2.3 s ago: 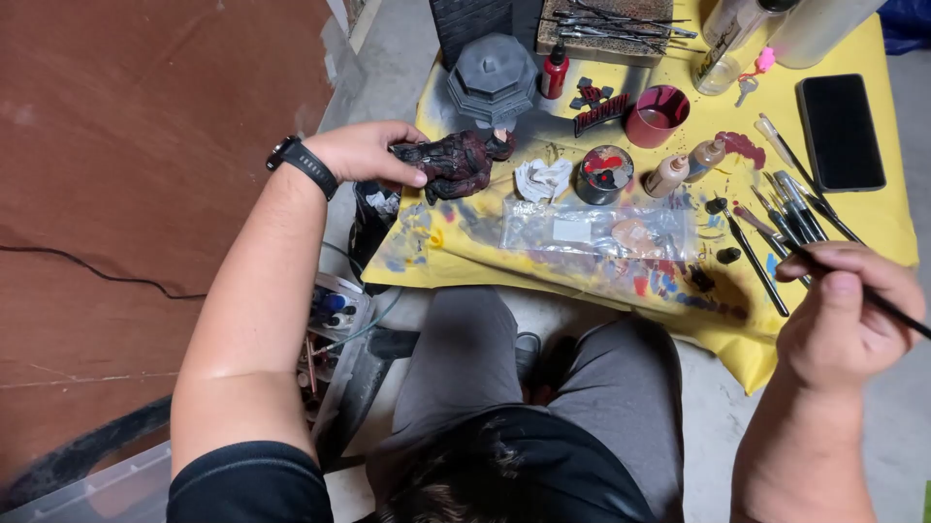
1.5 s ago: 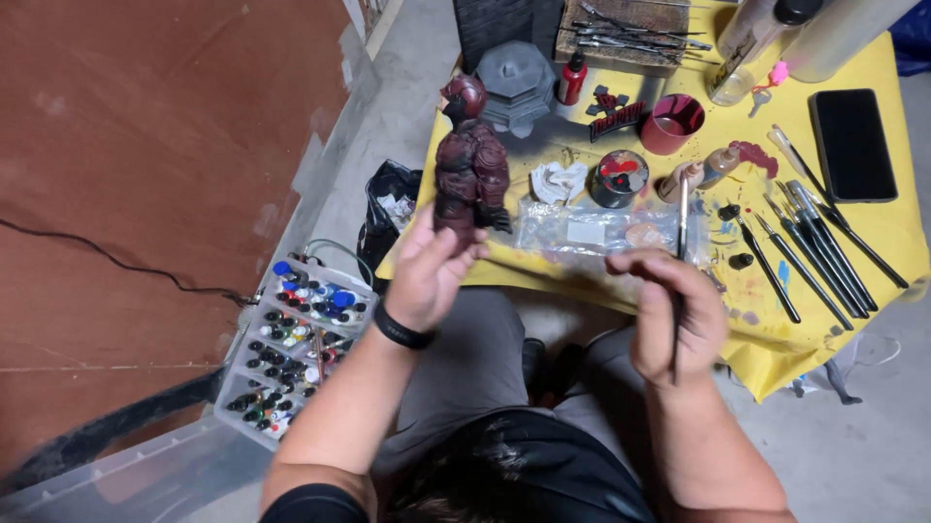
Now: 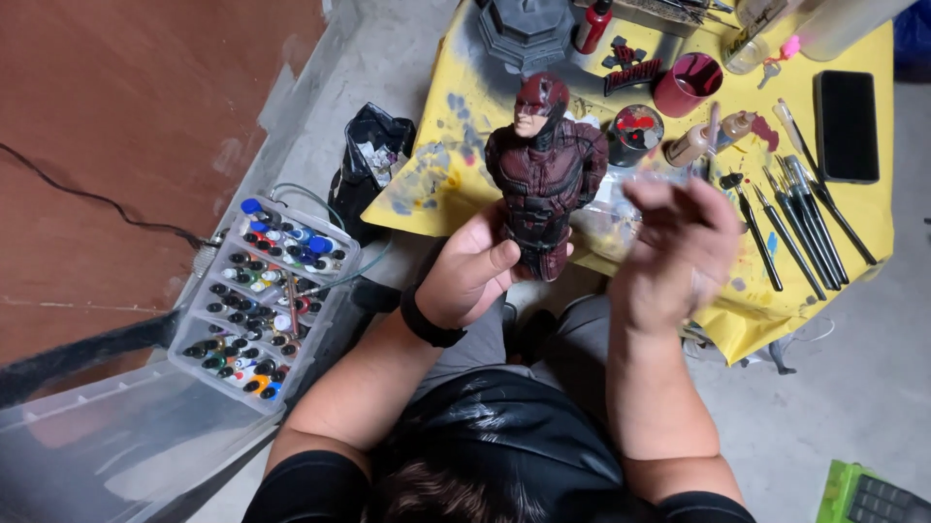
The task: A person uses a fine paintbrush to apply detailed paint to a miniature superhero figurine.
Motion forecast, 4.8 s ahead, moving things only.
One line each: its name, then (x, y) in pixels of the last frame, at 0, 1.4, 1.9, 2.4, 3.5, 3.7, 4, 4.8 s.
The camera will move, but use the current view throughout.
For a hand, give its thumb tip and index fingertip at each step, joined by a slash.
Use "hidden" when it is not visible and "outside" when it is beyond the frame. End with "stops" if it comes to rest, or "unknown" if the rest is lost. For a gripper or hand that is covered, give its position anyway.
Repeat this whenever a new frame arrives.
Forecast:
black-handled paintbrush: (704, 182) (647, 361) (643, 357) (639, 352) (643, 360) (637, 353) (637, 354) (652, 366)
right hand: (703, 234)/(699, 186) (598, 322)/(596, 308) (593, 321)/(593, 306) (587, 317)/(589, 302) (589, 324)/(588, 309) (589, 319)/(587, 306) (587, 321)/(586, 306) (596, 329)/(593, 316)

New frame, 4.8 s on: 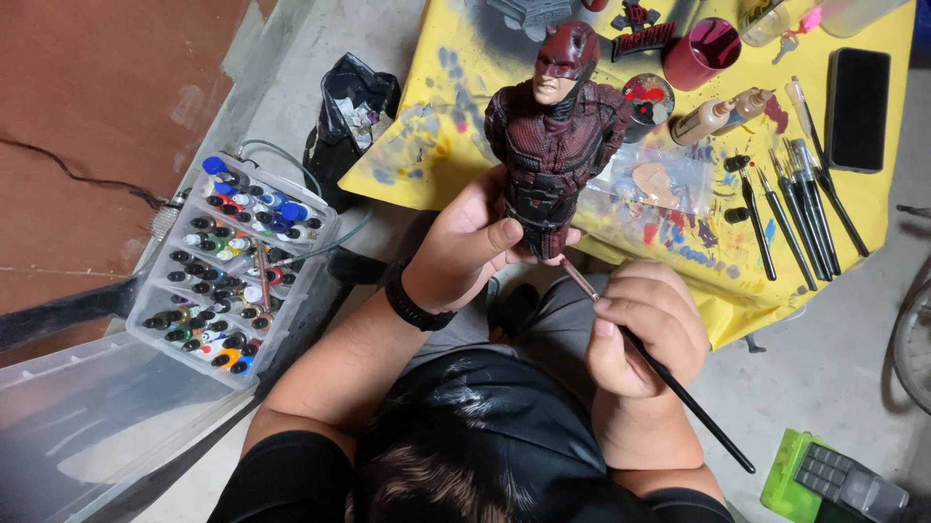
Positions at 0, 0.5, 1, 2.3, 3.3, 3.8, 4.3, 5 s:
dark red superhero figurine: (553, 144) (548, 141) (547, 139) (528, 133) (515, 151) (531, 166) stops
black-handled paintbrush: (656, 365) (638, 341) (651, 357) (680, 335) (666, 375) (647, 382) (637, 374) (636, 375)
left hand: (526, 223)/(536, 170) (523, 221)/(533, 169) (522, 220)/(532, 168) (521, 207)/(511, 157) (483, 215)/(532, 204) (494, 230)/(541, 205) stops
right hand: (597, 323)/(593, 307) (589, 303)/(587, 288) (599, 317)/(595, 304) (630, 289)/(628, 281) (611, 334)/(603, 315) (591, 335)/(580, 316) stops

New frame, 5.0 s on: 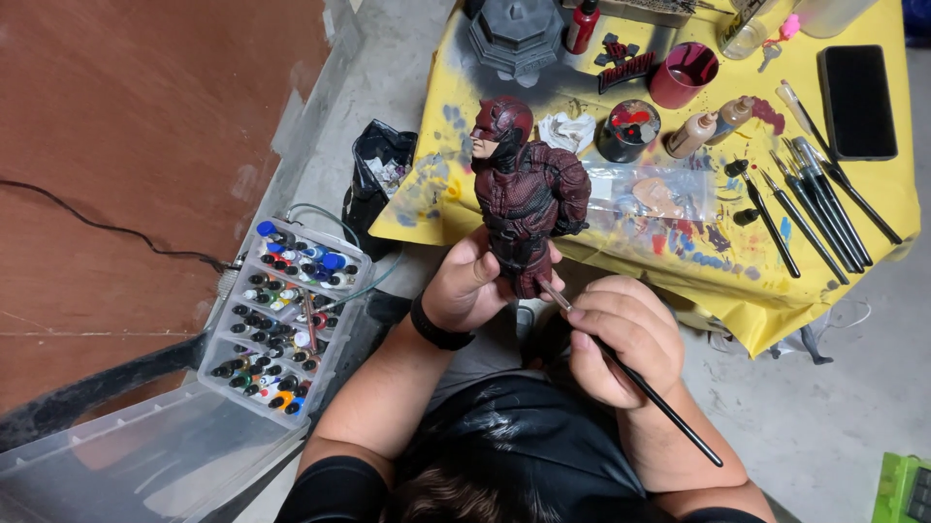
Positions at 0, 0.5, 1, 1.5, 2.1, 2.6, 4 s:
black-handled paintbrush: (628, 369) (634, 375) (632, 370) (652, 361) (641, 346) (652, 352) (672, 345)
left hand: (496, 257)/(534, 226) (493, 258)/(529, 226) (493, 254)/(530, 225) (491, 249)/(530, 222) (490, 249)/(533, 223) (491, 254)/(533, 224) (496, 244)/(520, 204)
right hand: (579, 336)/(567, 317) (581, 339)/(567, 324) (577, 332)/(566, 320) (596, 324)/(590, 311) (588, 310)/(579, 299) (596, 318)/(587, 305) (623, 311)/(612, 299)

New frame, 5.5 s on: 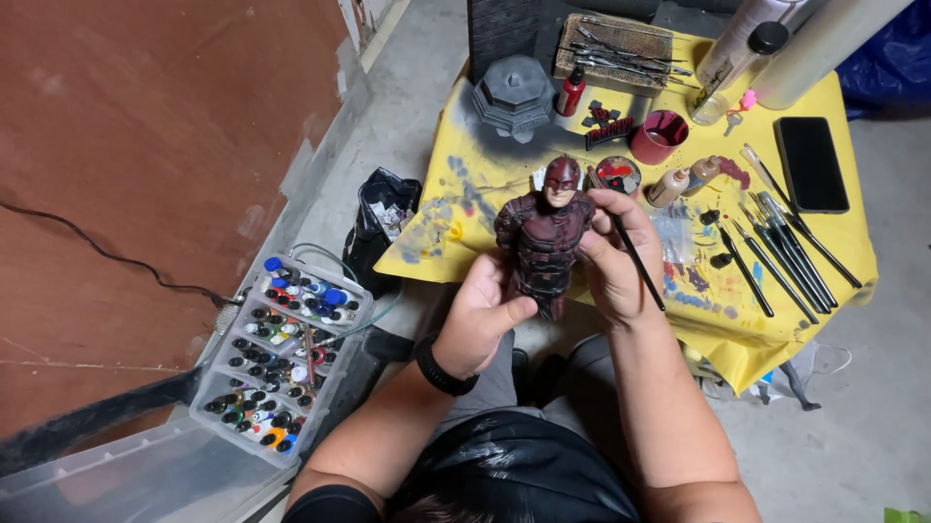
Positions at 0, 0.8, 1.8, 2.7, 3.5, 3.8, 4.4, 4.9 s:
dark red superhero figurine: (545, 238) (534, 265) (495, 218) (501, 221) (497, 220) (495, 220) (495, 219) (485, 215)
black-handled paintbrush: (626, 240) (610, 248) (630, 371) (612, 359) (616, 365) (611, 363) (605, 356) (599, 359)
left hand: (536, 298)/(522, 248) (515, 281)/(516, 252) (494, 239)/(471, 229) (499, 243)/(475, 237) (495, 241)/(472, 240) (496, 240)/(470, 241) (497, 239)/(472, 240) (491, 242)/(461, 228)
right hand: (581, 234)/(597, 195) (556, 250)/(563, 208) (576, 341)/(584, 329) (563, 328)/(563, 316) (568, 336)/(567, 324) (560, 333)/(560, 324) (559, 329)/(559, 317) (559, 325)/(564, 321)

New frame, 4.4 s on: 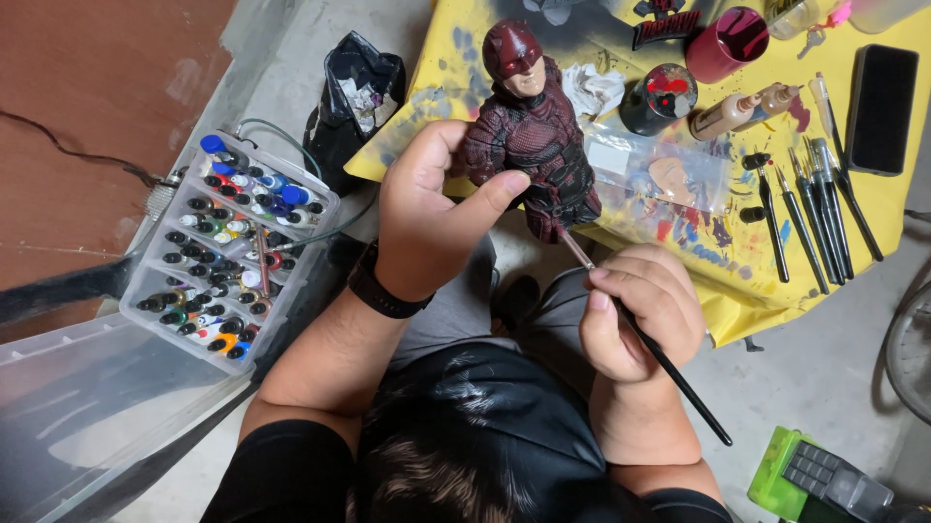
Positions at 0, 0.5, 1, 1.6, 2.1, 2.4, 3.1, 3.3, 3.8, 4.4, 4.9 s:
dark red superhero figurine: (532, 135) (520, 126) (515, 121) (515, 120) (515, 118) (512, 117) (506, 113) (506, 114) (507, 115) (509, 118) (507, 107)
black-handled paintbrush: (643, 334) (634, 335) (602, 318) (602, 320) (597, 317) (596, 320) (552, 319) (549, 312) (545, 310) (541, 310) (557, 319)
left hand: (531, 165)/(495, 160) (522, 167)/(481, 140) (524, 164)/(477, 142) (524, 164)/(476, 143) (522, 163)/(478, 144) (520, 162)/(478, 144) (520, 156)/(467, 135) (521, 156)/(467, 135) (524, 157)/(467, 133) (524, 156)/(469, 135) (515, 146)/(470, 117)
right hand: (590, 293)/(589, 275) (591, 289)/(593, 280) (565, 271)/(567, 267) (567, 278)/(568, 272) (563, 273)/(561, 269) (561, 277)/(559, 273) (522, 288)/(521, 272) (519, 277)/(522, 266) (516, 272)/(520, 261) (511, 267)/(512, 257) (523, 284)/(523, 272)

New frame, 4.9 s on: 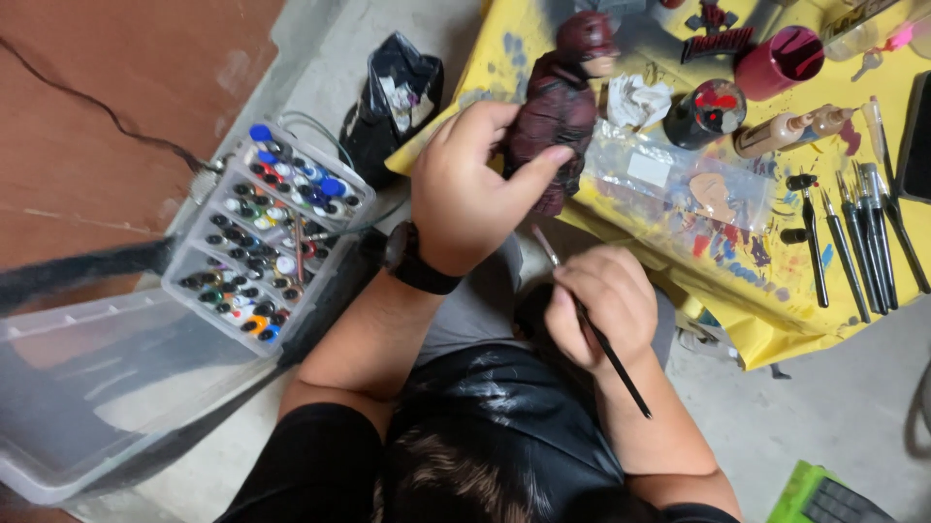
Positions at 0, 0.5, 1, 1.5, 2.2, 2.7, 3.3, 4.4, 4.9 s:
dark red superhero figurine: (559, 115) (403, 63) (363, 92) (376, 74) (358, 51) (364, 90) (433, 153) (437, 159) (437, 163)
black-handled paintbrush: (592, 323) (621, 307) (609, 304) (610, 298) (604, 294) (653, 308) (926, 210) outside outside
left hand: (563, 152)/(521, 122) (376, 82)/(368, 54) (343, 104)/(333, 57) (356, 88)/(343, 37) (336, 67)/(321, 35) (334, 101)/(345, 85) (399, 162)/(420, 151) (408, 175)/(403, 181) (405, 175)/(420, 160)
right hand: (560, 287)/(560, 275) (597, 290)/(593, 288) (591, 292)/(586, 286) (593, 287)/(588, 282) (585, 285)/(585, 280) (632, 293)/(628, 288) (920, 192)/(903, 176) outside outside

